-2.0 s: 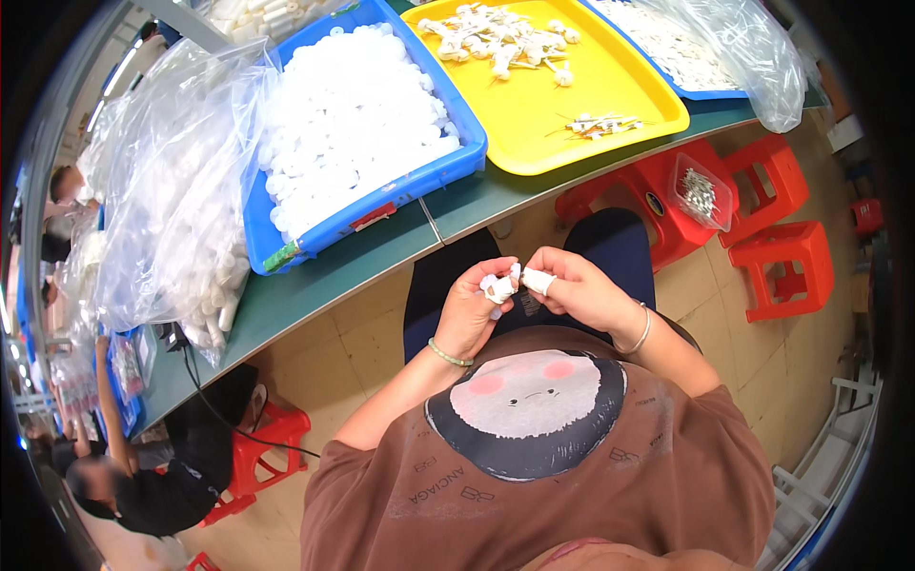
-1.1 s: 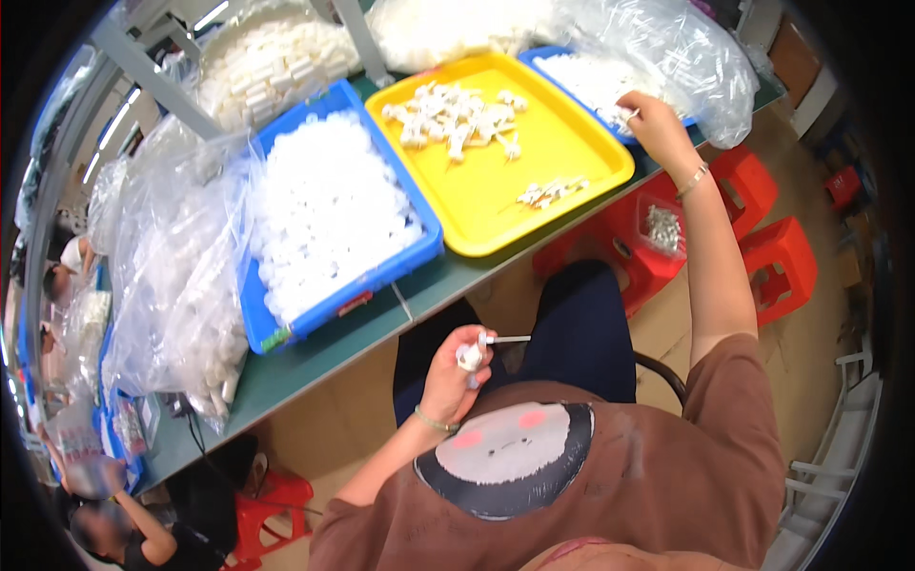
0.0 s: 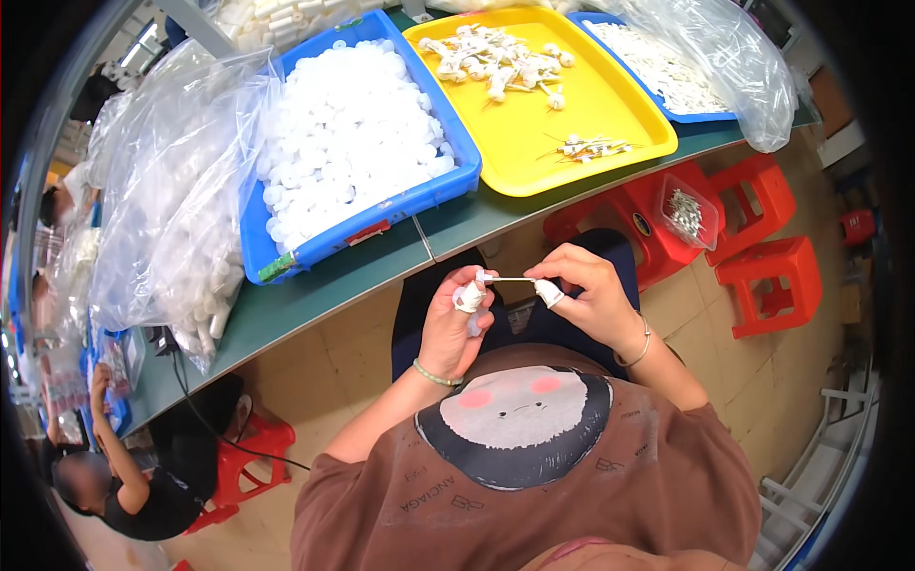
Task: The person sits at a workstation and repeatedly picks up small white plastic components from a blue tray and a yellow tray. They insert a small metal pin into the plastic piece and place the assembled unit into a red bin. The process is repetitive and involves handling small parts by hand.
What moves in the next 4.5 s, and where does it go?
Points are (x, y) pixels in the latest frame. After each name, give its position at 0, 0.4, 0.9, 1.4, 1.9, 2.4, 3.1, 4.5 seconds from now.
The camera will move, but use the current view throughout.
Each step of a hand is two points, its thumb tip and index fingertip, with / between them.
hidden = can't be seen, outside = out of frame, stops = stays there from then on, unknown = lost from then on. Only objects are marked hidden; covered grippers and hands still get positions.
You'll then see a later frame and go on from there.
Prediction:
white plastic cap with metal pin: (488, 278) (497, 283) (507, 271) (556, 101) stops
left hand: (474, 285)/(476, 271) (492, 297)/(489, 278) (486, 290)/(495, 272) (494, 293)/(508, 280) (487, 288)/(500, 262) (476, 284)/(486, 262) (473, 282)/(482, 259) (493, 294)/(492, 269)
right hand: (548, 292)/(536, 275) (527, 298)/(521, 274) (535, 279)/(535, 265) (599, 136)/(583, 127) (584, 98)/(573, 90) (537, 296)/(512, 271) (525, 295)/(507, 275) (528, 295)/(511, 274)

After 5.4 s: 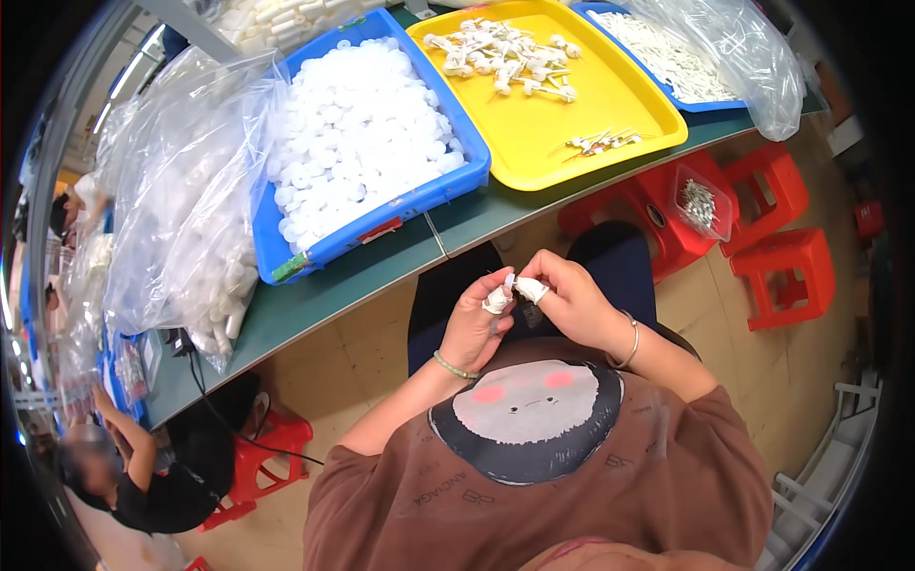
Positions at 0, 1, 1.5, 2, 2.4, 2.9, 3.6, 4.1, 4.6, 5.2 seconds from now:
white plastic cap with metal pin: (510, 281) (518, 274) (494, 271) (499, 273) (504, 272) (568, 138) hidden hidden hidden hidden
left hand: (502, 288)/(508, 273) (507, 283)/(511, 266) (484, 279)/(485, 259) (489, 279)/(489, 264) (495, 284)/(493, 263) (496, 281)/(510, 264) (491, 278)/(509, 263) (490, 278)/(505, 262) stops
right hand: (525, 290)/(531, 286) (678, 86)/(679, 84) (561, 264)/(549, 250) (554, 281)/(542, 265) (535, 285)/(529, 262) (575, 146)/(575, 126) (573, 125)/(574, 122) (611, 132)/(600, 113) (528, 294)/(526, 281) (531, 287)/(532, 274)

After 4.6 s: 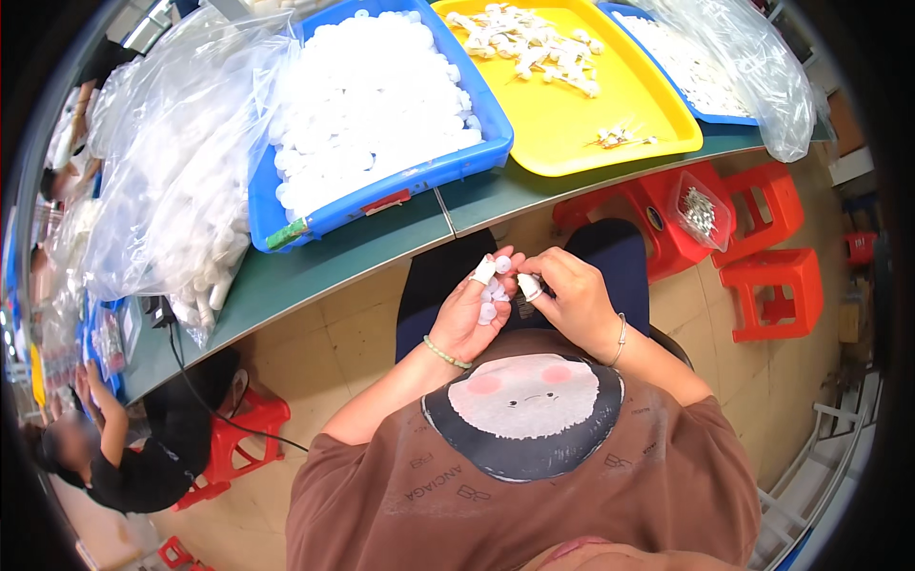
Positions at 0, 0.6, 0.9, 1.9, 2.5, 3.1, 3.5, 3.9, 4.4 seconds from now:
handful of white plastic caps: (490, 301) (491, 303) (494, 304) (499, 301) (496, 305) (501, 300) (506, 303) (510, 301) (497, 294)
white plastic cap with metal pin: (502, 264) (505, 260) (510, 264) (513, 268) (520, 275) (517, 266) (526, 268) (529, 270) (507, 259)
left hand: (486, 260)/(507, 250) (491, 261)/(503, 246) (500, 266)/(507, 247) (506, 268)/(516, 259) (498, 268)/(512, 264) (504, 263)/(523, 252) (508, 268)/(527, 255) (516, 265)/(531, 260) (493, 258)/(508, 250)
right hand: (530, 284)/(529, 270) (532, 277)/(535, 263) (521, 282)/(523, 263) (521, 284)/(524, 273) (682, 95)/(680, 85) (693, 107)/(694, 112) (555, 291)/(559, 286) (548, 283)/(543, 272) (552, 270)/(545, 259)

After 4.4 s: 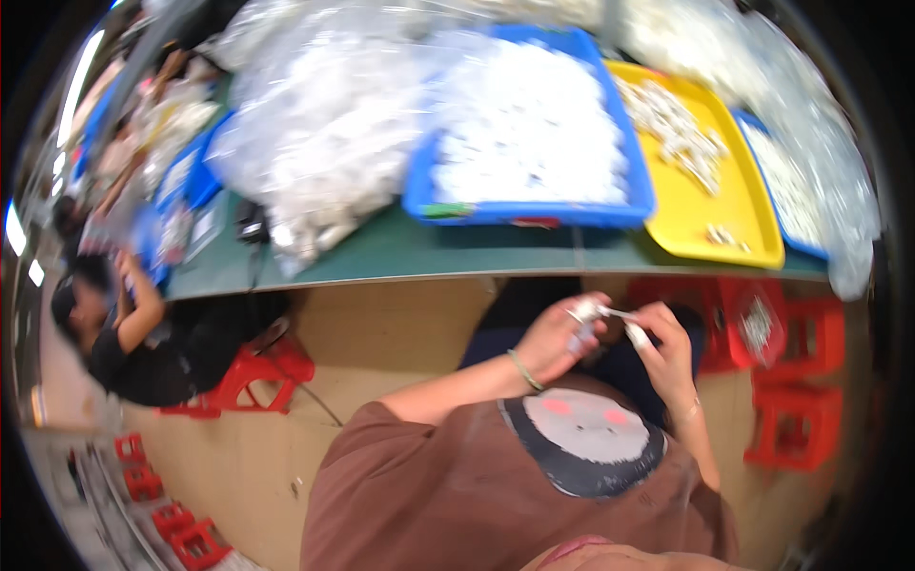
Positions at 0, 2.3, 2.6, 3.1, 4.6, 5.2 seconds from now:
white plastic cap with metal pin: (602, 310) (714, 190) hidden hidden hidden hidden
left hand: (589, 304)/(602, 303) (590, 312)/(605, 316) (590, 313)/(605, 306) (591, 318)/(604, 305) stops
right hand: (635, 333)/(633, 321) (724, 233)/(717, 224) (722, 227)/(720, 220) (723, 202)/(713, 183) (620, 334)/(626, 325) (606, 338)/(615, 326)

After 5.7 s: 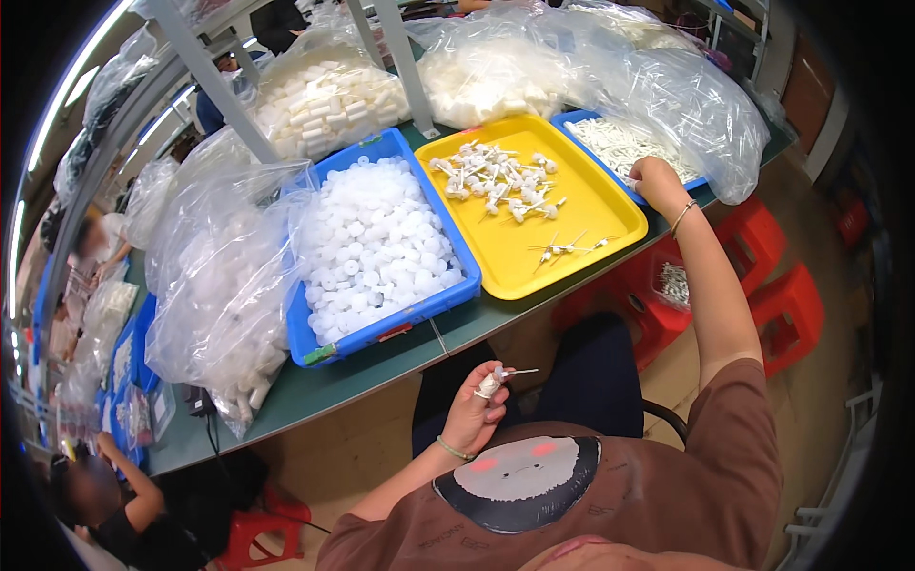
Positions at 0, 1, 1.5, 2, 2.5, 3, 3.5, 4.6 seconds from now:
white plastic cap with metal pin: (505, 373) (497, 370) (494, 371) (495, 371) (500, 373) (501, 375) (546, 212) (559, 194)
small white plastic sleeve: hidden (546, 341) (530, 362) (531, 366) (512, 375) hidden hidden hidden
right hand: (637, 183)/(636, 179) (563, 344)/(560, 337) (543, 367)/(542, 358) (543, 372)/(542, 363) (528, 382)/(528, 373) (525, 374)/(524, 367) (580, 211)/(562, 202) (573, 234)/(565, 228)

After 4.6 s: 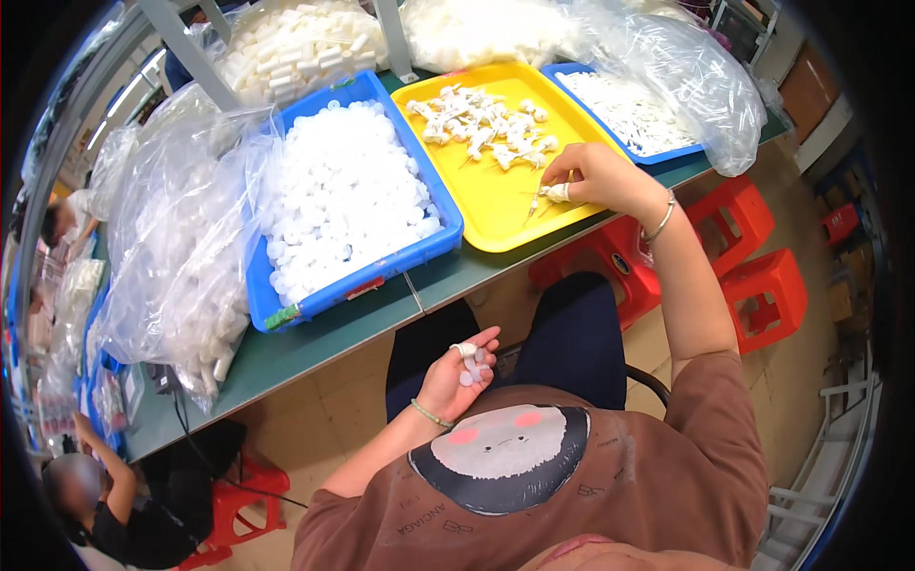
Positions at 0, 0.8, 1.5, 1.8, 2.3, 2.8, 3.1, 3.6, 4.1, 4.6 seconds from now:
left hand: (476, 344)/(493, 331) (474, 339)/(486, 318) (465, 337)/(474, 332) (473, 341)/(473, 331) (480, 345)/(484, 324) (481, 345)/(485, 330) (481, 343)/(484, 329) (485, 346)/(490, 335) (474, 338)/(478, 330) (462, 334)/(468, 323)
right hand: (563, 187)/(555, 181) (523, 334)/(512, 317) (509, 340)/(510, 329) (506, 343)/(506, 330) (504, 350)/(504, 334) (505, 346)/(502, 346) (500, 351)/(501, 341) (495, 352)/(499, 346) (635, 149)/(633, 144) (558, 298)/(550, 287)

